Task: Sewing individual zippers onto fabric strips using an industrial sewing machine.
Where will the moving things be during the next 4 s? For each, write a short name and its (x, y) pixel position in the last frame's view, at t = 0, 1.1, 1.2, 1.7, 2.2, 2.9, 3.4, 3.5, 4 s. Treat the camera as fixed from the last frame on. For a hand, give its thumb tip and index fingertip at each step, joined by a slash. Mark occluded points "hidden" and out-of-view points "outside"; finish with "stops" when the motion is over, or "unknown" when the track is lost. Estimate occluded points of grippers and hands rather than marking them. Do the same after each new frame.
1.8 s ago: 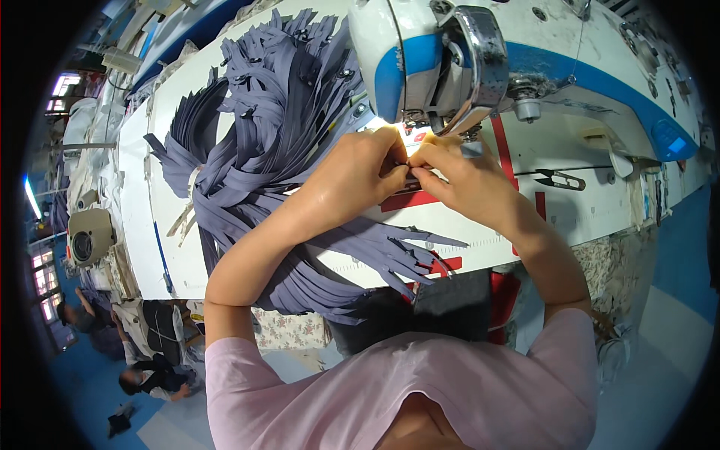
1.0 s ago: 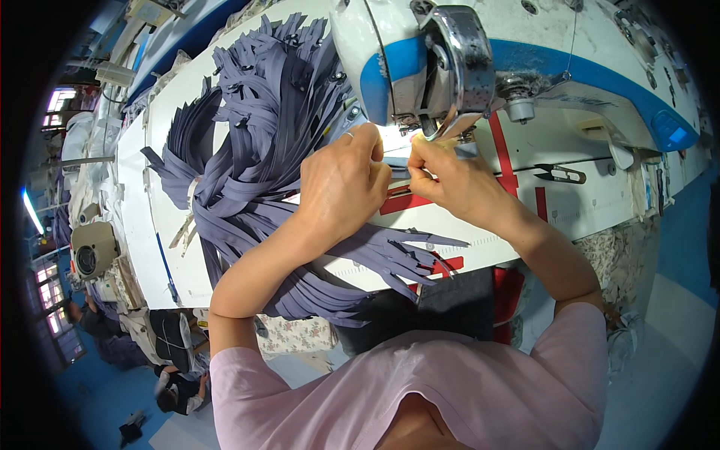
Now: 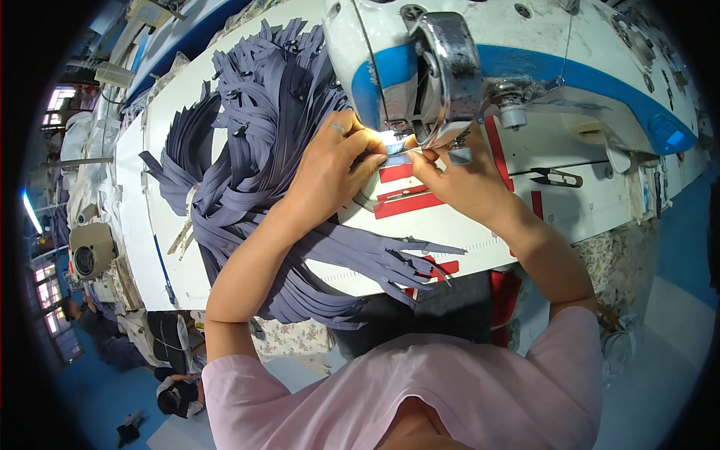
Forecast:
grey-blue zipper: (396, 154) (397, 148) (398, 148) (393, 139) stops
left hand: (374, 161)/(372, 150) (381, 150)/(372, 141) (379, 148)/(370, 139) (372, 146)/(372, 129) (369, 143)/(367, 128) (372, 143)/(365, 131) (368, 138)/(361, 127) (369, 140)/(363, 127) (371, 141)/(358, 132)
right hand: (417, 159)/(422, 153) (429, 155)/(411, 131) (436, 150)/(416, 131) (433, 151)/(413, 131) (421, 164)/(411, 133) (425, 157)/(409, 117) (414, 150)/(411, 124) (414, 148)/(414, 127) (411, 149)/(422, 139)

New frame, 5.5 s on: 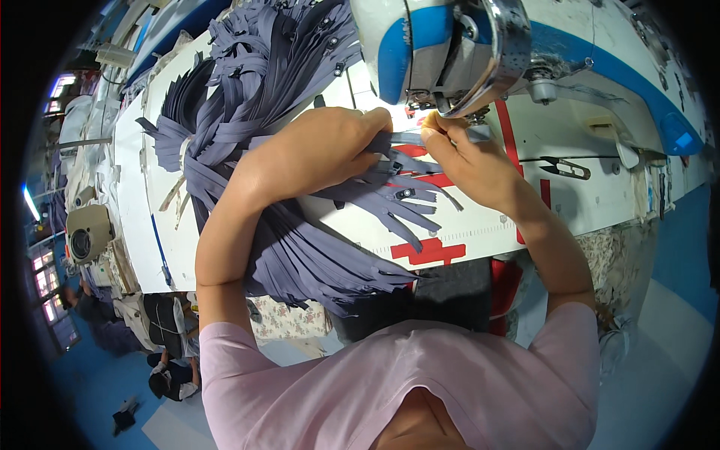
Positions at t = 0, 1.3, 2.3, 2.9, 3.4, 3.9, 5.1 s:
grey-blue zipper: (399, 138) (402, 128) (410, 129) (405, 125) (403, 119) stops
left hand: (372, 167)/(378, 136) (386, 131)/(366, 138) (397, 132)/(388, 124) (392, 121)/(375, 113) (380, 124)/(369, 112) (377, 124)/(372, 105) (375, 124)/(373, 96)
right hand: (425, 138)/(429, 131) (434, 143)/(439, 127) (428, 140)/(434, 129) (442, 135)/(424, 109) (433, 131)/(424, 102) (425, 136)/(430, 100) (427, 126)/(434, 125)

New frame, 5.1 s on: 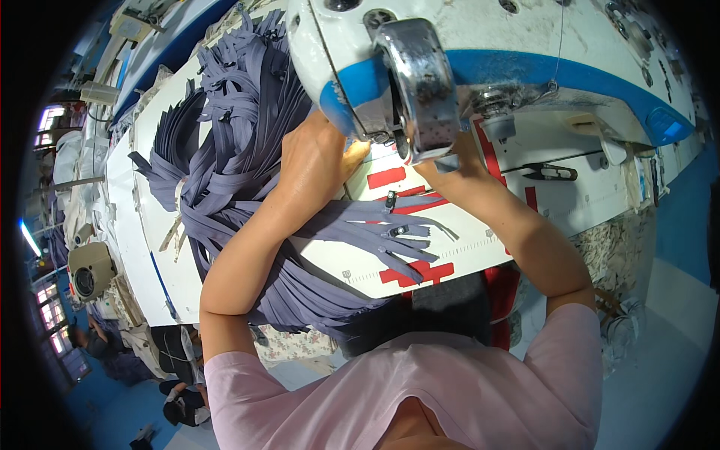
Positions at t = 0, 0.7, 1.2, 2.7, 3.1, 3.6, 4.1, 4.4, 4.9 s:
grey-blue zipper: (378, 139) (375, 137) (348, 139) hidden hidden hidden hidden hidden hidden
grey-blue zipper: (388, 204) (388, 204) (385, 203) (392, 164) (396, 161) (394, 161) (394, 159) (394, 159) (386, 148)
left hand: (355, 148)/(350, 121) (355, 148)/(349, 123) (362, 145)/(349, 142) (368, 162)/(365, 160) (379, 164)/(378, 158) (376, 166)/(378, 160) (376, 166)/(378, 160) (379, 165)/(378, 157) (368, 150)/(355, 144)
right hand: (405, 147)/(412, 144) (412, 152)/(407, 129) (411, 201)/(419, 188) (409, 161)/(419, 157) (415, 162)/(418, 150) (413, 163)/(420, 156) (417, 159)/(416, 150) (425, 169)/(407, 146) (438, 153)/(403, 135)

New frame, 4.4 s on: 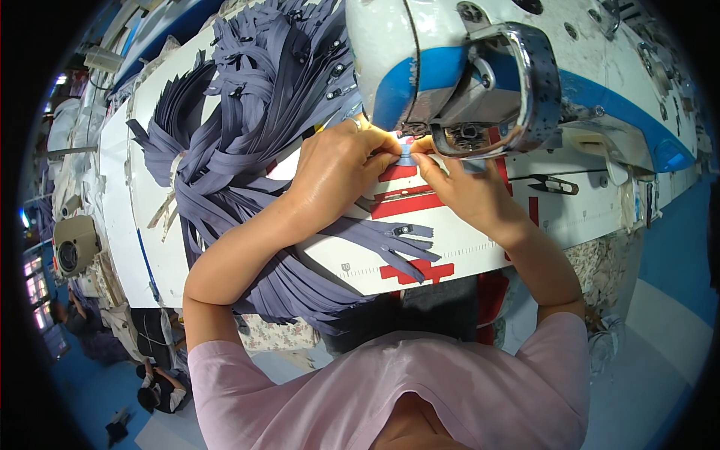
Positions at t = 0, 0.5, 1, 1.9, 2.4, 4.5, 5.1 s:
grey-blue zipper: (405, 154) (397, 143) (392, 137) (392, 136) (390, 134) (340, 62) hidden
grey-blue zipper: (398, 231) (398, 231) (398, 231) (398, 231) (398, 231) (391, 197) (391, 159)
left hand: (390, 159)/(390, 150) (380, 142)/(367, 135) (373, 140)/(360, 130) (370, 139)/(366, 123) (370, 142)/(365, 119) (327, 67)/(317, 68) (375, 171)/(368, 156)
right hand: (432, 168)/(417, 143) (445, 154)/(412, 132) (420, 147)/(424, 133) (430, 153)/(427, 138) (430, 145)/(423, 127) (416, 202)/(419, 196) (411, 174)/(408, 159)

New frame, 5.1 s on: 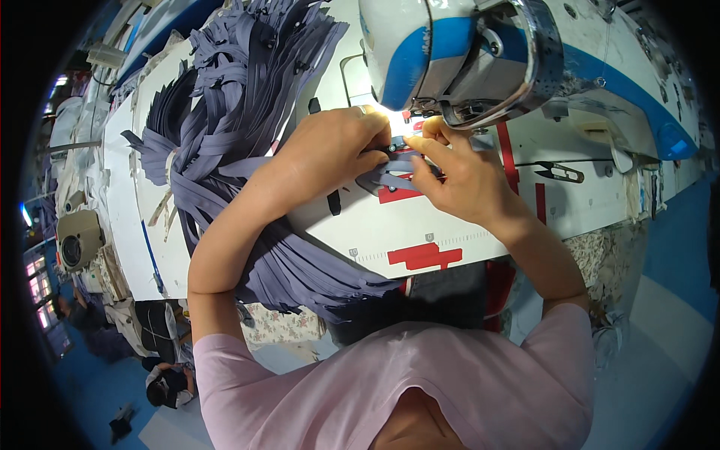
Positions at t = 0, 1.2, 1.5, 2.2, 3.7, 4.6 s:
grey-blue zipper: (397, 144) (400, 135) (400, 134) (395, 134) (394, 133) (409, 131)
left hand: (381, 157)/(374, 142) (388, 131)/(377, 119) (381, 126)/(376, 113) (375, 123)/(373, 112) (367, 117)/(375, 98) (398, 162)/(386, 135)
right hand: (417, 160)/(414, 145) (428, 130)/(431, 119) (434, 137)/(417, 110) (441, 143)/(430, 129) (446, 153)/(435, 141) (449, 139)/(455, 136)

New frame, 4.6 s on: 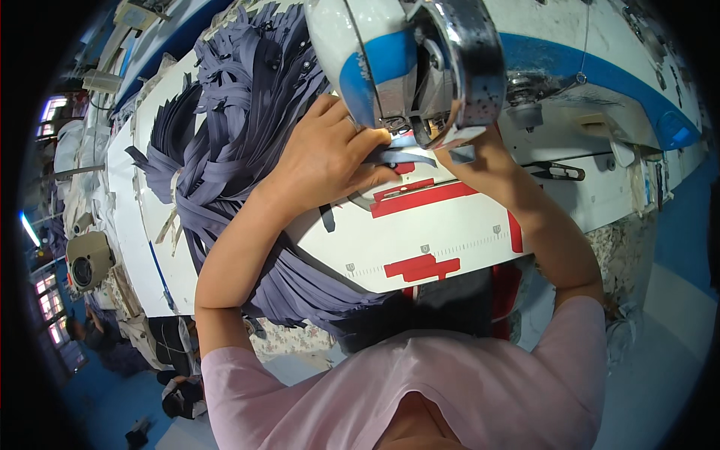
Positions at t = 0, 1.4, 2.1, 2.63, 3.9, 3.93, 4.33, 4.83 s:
grey-blue zipper: (394, 157) (390, 147) (397, 144) (398, 145) (388, 133) stops
left hand: (390, 173)/(376, 147) (375, 145)/(370, 133) (385, 157)/(376, 138) (385, 150)/(376, 139) (366, 136)/(361, 125) (366, 136)/(362, 124) (364, 134)/(361, 117) (367, 138)/(358, 122)
right hand: (440, 146)/(446, 142) (411, 156)/(420, 147) (414, 150)/(427, 149) (417, 149)/(431, 144) (420, 147)/(420, 134) (421, 149)/(421, 136) (427, 149)/(431, 138) (428, 142)/(423, 136)

